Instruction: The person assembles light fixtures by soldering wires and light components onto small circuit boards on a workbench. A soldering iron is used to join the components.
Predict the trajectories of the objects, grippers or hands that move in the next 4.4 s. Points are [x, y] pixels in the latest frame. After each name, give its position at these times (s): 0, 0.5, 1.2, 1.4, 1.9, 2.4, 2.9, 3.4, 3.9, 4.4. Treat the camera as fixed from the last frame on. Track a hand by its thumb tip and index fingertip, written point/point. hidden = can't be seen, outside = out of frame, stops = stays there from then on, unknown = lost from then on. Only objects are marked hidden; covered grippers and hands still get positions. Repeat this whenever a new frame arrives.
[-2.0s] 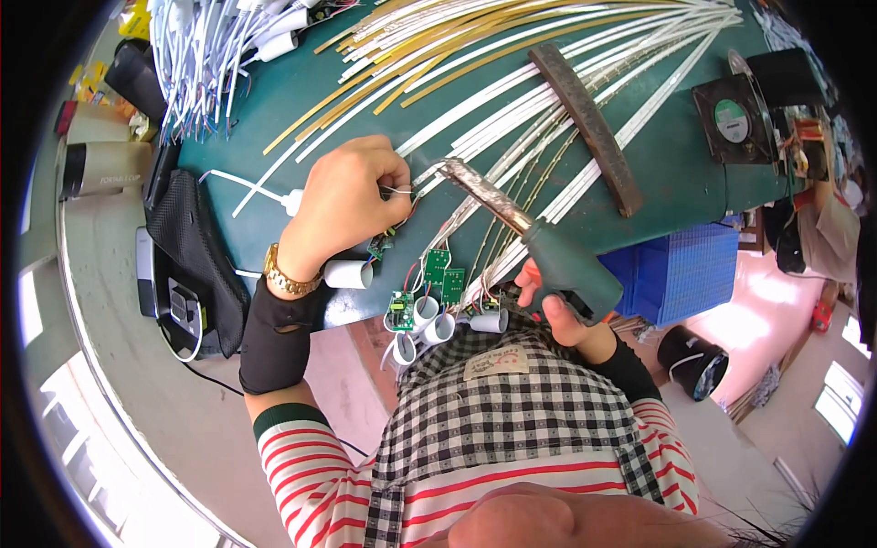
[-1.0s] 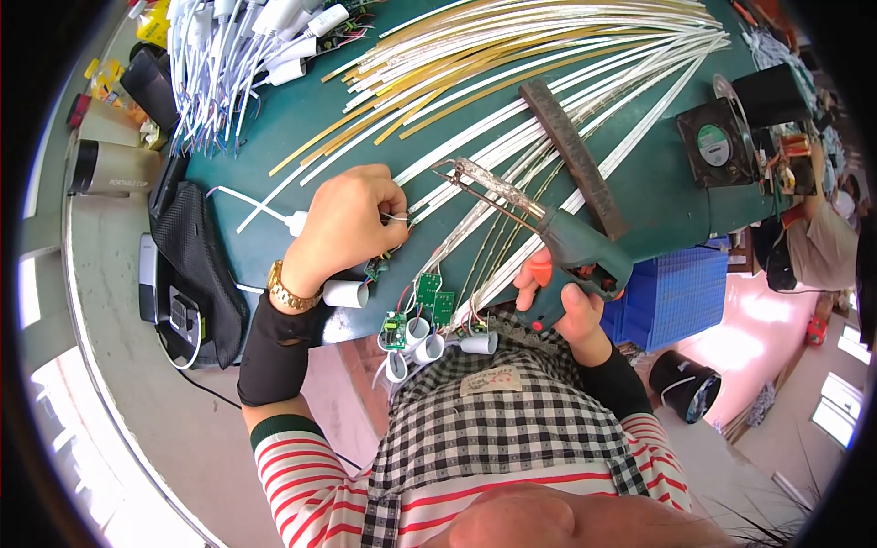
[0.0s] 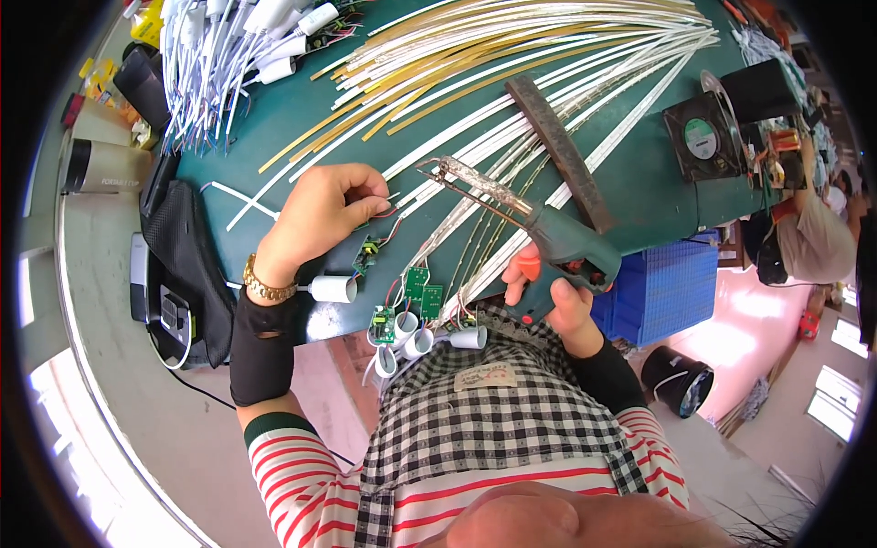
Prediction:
green soldering gun: [551, 230] [527, 266] [508, 274] [505, 278] [556, 252] [611, 216] [673, 212] [654, 204] [641, 215] [633, 216]
left hand: [375, 206]/[376, 202] [384, 216]/[380, 209] [383, 216]/[379, 211] [383, 216]/[378, 208] [386, 216]/[380, 210] [386, 213]/[382, 209] [383, 216]/[376, 210] [390, 209]/[383, 208] outside [324, 195]/[330, 157]
right hand: [556, 286]/[523, 252] [522, 318]/[502, 274] [503, 319]/[495, 293] [501, 324]/[495, 301] [552, 304]/[529, 260] [600, 255]/[579, 221] [656, 243]/[641, 206] [623, 238]/[619, 204] [601, 247]/[603, 211] [594, 250]/[594, 210]

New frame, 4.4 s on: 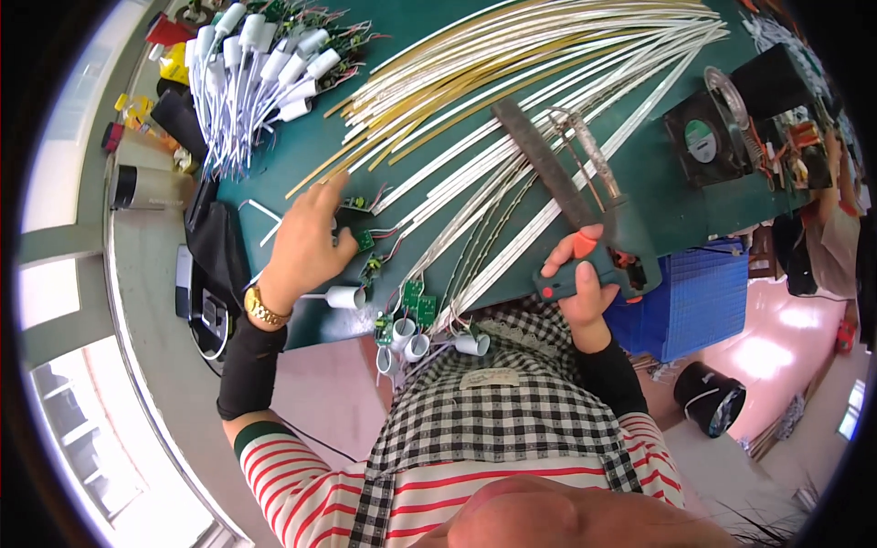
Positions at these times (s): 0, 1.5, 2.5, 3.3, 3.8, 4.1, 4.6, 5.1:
green soldering gun: [622, 230] [625, 225] [620, 233] [525, 310] [520, 306] [520, 306] [529, 304] [566, 286]
left hand: [339, 222]/[343, 190] [400, 209]/[400, 204] [406, 223]/[406, 223] [410, 230]/[409, 228] stops
right hand: [583, 266]/[584, 227] [587, 258]/[591, 224] [584, 273]/[584, 231] [511, 344]/[503, 324] [505, 342]/[500, 323] [505, 347]/[500, 334] [512, 342]/[506, 321] [533, 329]/[533, 290]

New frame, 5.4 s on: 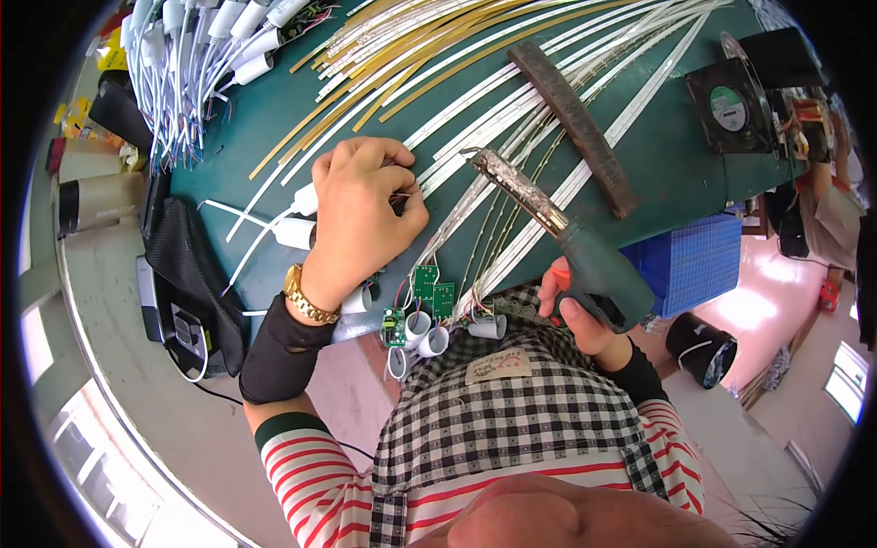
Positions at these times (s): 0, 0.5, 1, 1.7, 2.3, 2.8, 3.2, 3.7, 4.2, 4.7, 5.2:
green soldering gun: [586, 255] [577, 254] [554, 252] [576, 247] [602, 145] [532, 88] [520, 93] [517, 95] [565, 105] [579, 264] [576, 260]
left hand: [409, 194]/[408, 191] [406, 194]/[405, 191] [405, 192]/[402, 193] [406, 187]/[403, 188] [408, 191]/[407, 193] [414, 193]/[412, 192] [416, 192]/[412, 182] [407, 204]/[409, 203] [404, 206]/[403, 206] [402, 204]/[399, 206] unknown
right hand: [560, 306]/[550, 261] [557, 306]/[545, 266] [543, 304]/[531, 279] [551, 303]/[542, 270] [577, 212]/[554, 168] [534, 135]/[493, 122] [531, 139]/[483, 127] [524, 141]/[480, 126] [561, 165]/[517, 128] [573, 307]/[559, 289] [571, 312]/[560, 295]

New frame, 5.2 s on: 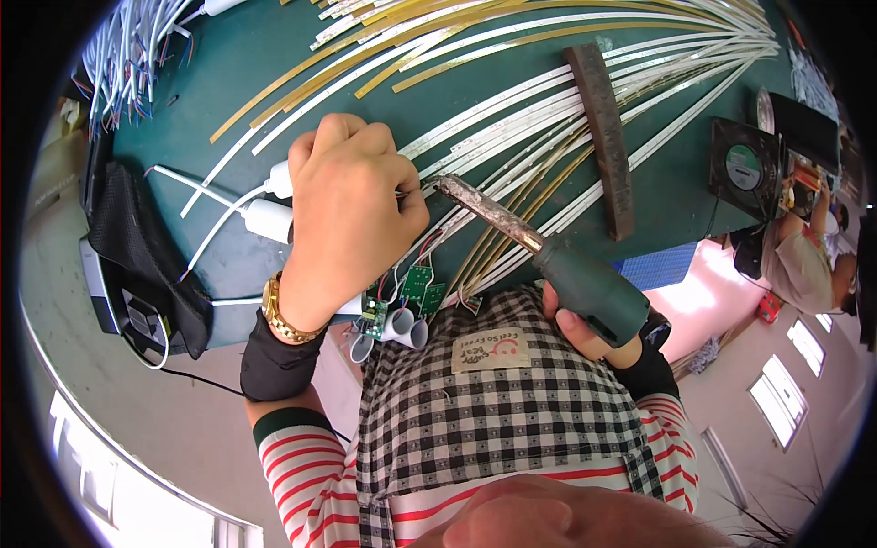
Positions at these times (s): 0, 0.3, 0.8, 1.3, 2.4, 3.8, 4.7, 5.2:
green soldering gun: [567, 269] [595, 276] [642, 229] [632, 231] [628, 201] [620, 219] [617, 240] [622, 234]
white end cap with cable and circuit board: [279, 180] [278, 180] [274, 181] [266, 180] [391, 328] [359, 313] stops
white end cap with cable and circuit board: hidden hidden hidden hidden hidden hidden [246, 203] [222, 225]
right hand: [553, 316]/[547, 300] [564, 320]/[563, 282] [620, 277]/[599, 225] [616, 286]/[583, 225] [606, 237]/[588, 197] [600, 262]/[579, 210] [588, 286]/[571, 223] [594, 290]/[578, 224]

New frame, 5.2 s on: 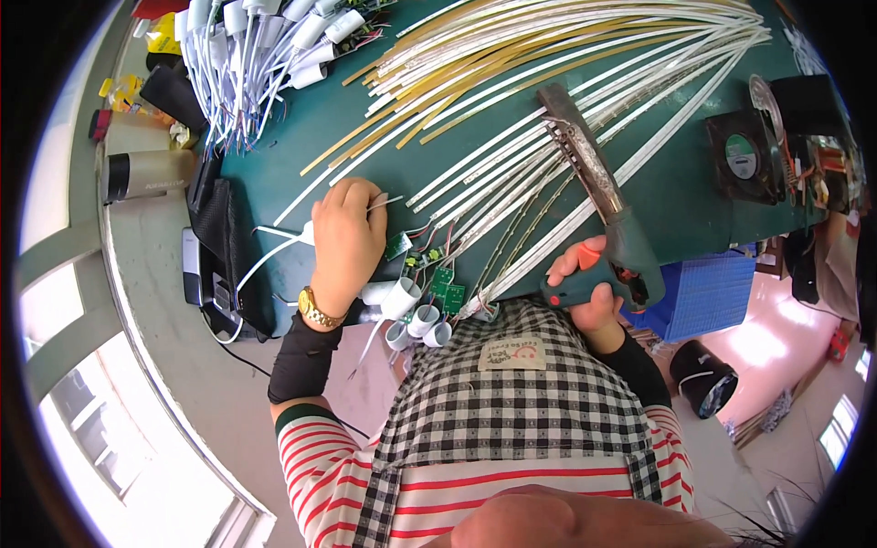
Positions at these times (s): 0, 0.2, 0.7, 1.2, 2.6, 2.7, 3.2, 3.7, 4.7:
green soldering gun: [625, 240] [623, 241] [550, 274] [546, 278] [526, 292] [525, 292] [549, 292] [576, 260] [514, 115]
white end cap with cable and circuit board: [310, 233] [316, 229] [322, 227] stops
left hand: [382, 205]/[379, 198] [397, 215]/[394, 214] [394, 220]/[396, 211] [401, 220]/[398, 207] [408, 211]/[404, 210] [408, 212]/[404, 210] [407, 210]/[405, 209] [407, 209]/[405, 209] [410, 209]/[407, 198]
right hand: [603, 292]/[588, 238] [601, 294]/[584, 241] [530, 323]/[515, 280] [529, 329]/[514, 292] [509, 324]/[514, 315] [510, 324]/[512, 315] [517, 335]/[512, 307] [559, 319]/[543, 269] [507, 161]/[480, 144]

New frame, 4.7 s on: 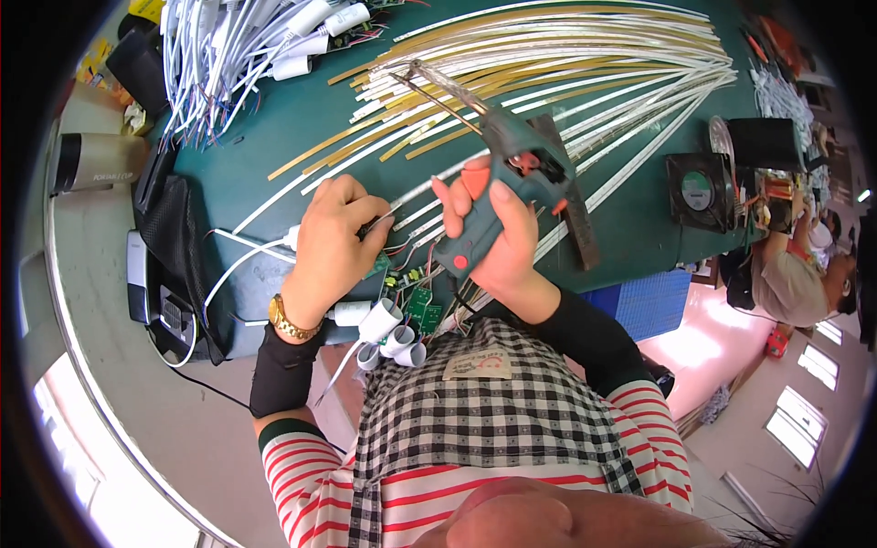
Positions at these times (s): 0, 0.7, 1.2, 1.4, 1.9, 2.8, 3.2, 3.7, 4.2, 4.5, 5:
green soldering gun: [511, 142] [470, 142] [467, 142] [468, 141] [521, 186] [508, 280] [542, 269] [574, 248] [577, 248] [553, 267] [528, 273]
left hand: [383, 225]/[382, 213] [374, 215]/[369, 213] [371, 218]/[367, 216] [372, 221]/[368, 219] [370, 223]/[367, 224] [370, 222]/[370, 218] [370, 222]/[371, 218] [380, 218]/[379, 217] [377, 222]/[374, 222] [377, 221]/[374, 216] [383, 218]/[379, 211]
right hand: [500, 187]/[470, 166] [455, 189]/[435, 170] [455, 188]/[433, 170] [456, 187]/[435, 169] [492, 256]/[482, 215] [499, 321]/[489, 306] [507, 320]/[501, 278] [542, 300]/[534, 260] [544, 297]/[541, 253] [530, 314]/[522, 264] [514, 319]/[502, 276]

